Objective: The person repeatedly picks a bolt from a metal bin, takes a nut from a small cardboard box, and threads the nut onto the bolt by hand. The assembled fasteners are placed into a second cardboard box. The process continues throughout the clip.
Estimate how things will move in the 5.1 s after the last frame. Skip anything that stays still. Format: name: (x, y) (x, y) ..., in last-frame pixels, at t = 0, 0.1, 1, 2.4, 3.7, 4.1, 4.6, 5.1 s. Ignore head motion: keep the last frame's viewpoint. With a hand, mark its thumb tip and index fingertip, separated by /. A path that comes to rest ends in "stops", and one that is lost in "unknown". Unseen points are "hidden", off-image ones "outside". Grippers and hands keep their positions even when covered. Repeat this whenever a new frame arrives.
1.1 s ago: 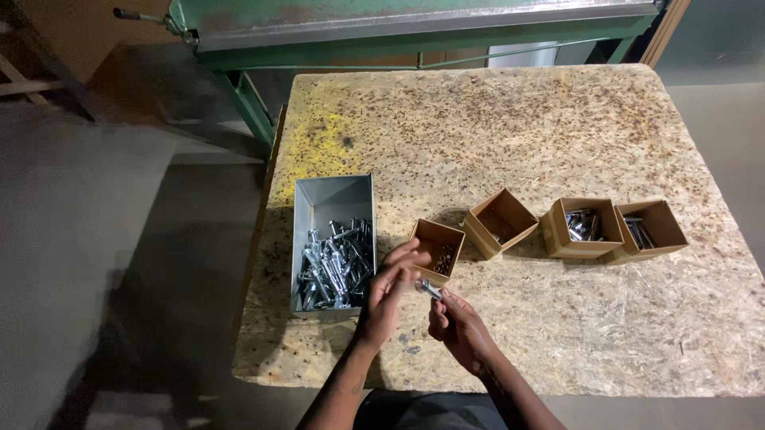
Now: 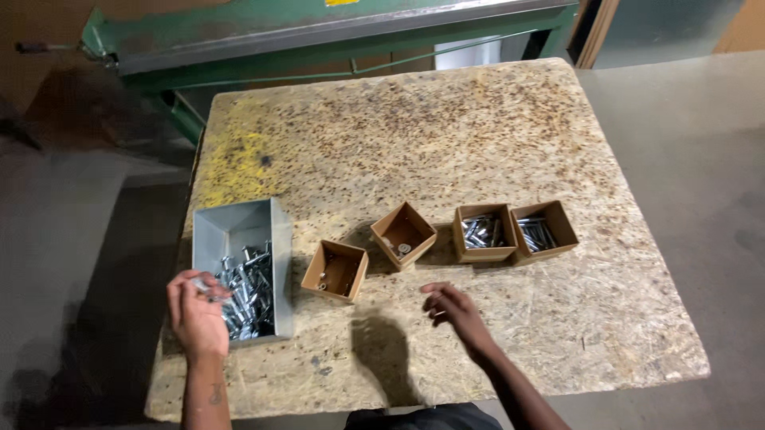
steel bolt: hidden hidden hidden (541, 249) (466, 304) (448, 294) (440, 284) (431, 290)
silver metal sleeve: hidden hidden hidden (462, 244) (464, 303) (447, 293) (439, 283) (429, 289)
round metal washer: hidden hidden hidden hidden hidden (411, 239) (427, 272) (417, 279)
left hand: (189, 281)/(195, 276) (186, 276)/(185, 276) (208, 285)/(207, 272) (466, 236)/(466, 234) (393, 244)/(397, 246) (417, 238)/(419, 236) (425, 273)/(427, 267) (412, 283)/(418, 272)
right hand: (434, 294)/(422, 293) (454, 282)/(442, 281) (515, 242)/(513, 233) (553, 252)/(544, 245) (480, 305)/(470, 309) (461, 301)/(450, 296) (449, 292)/(439, 281) (440, 300)/(430, 290)

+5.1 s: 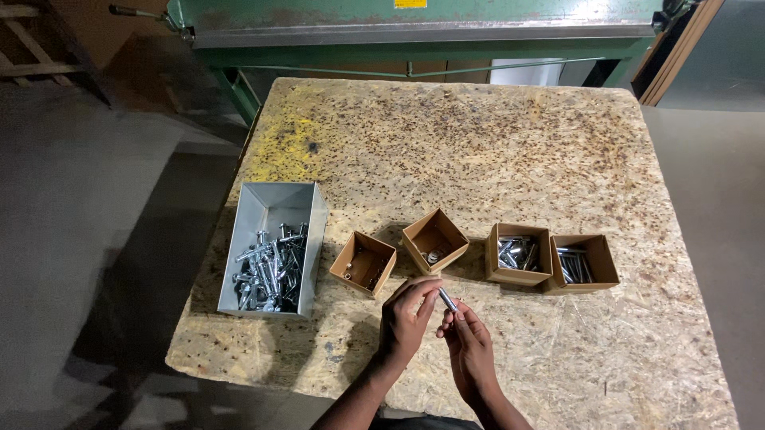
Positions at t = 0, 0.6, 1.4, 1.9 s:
left hand: (433, 291)/(441, 281) (396, 266)/(398, 254) (359, 280)/(366, 277) (399, 275)/(400, 273)

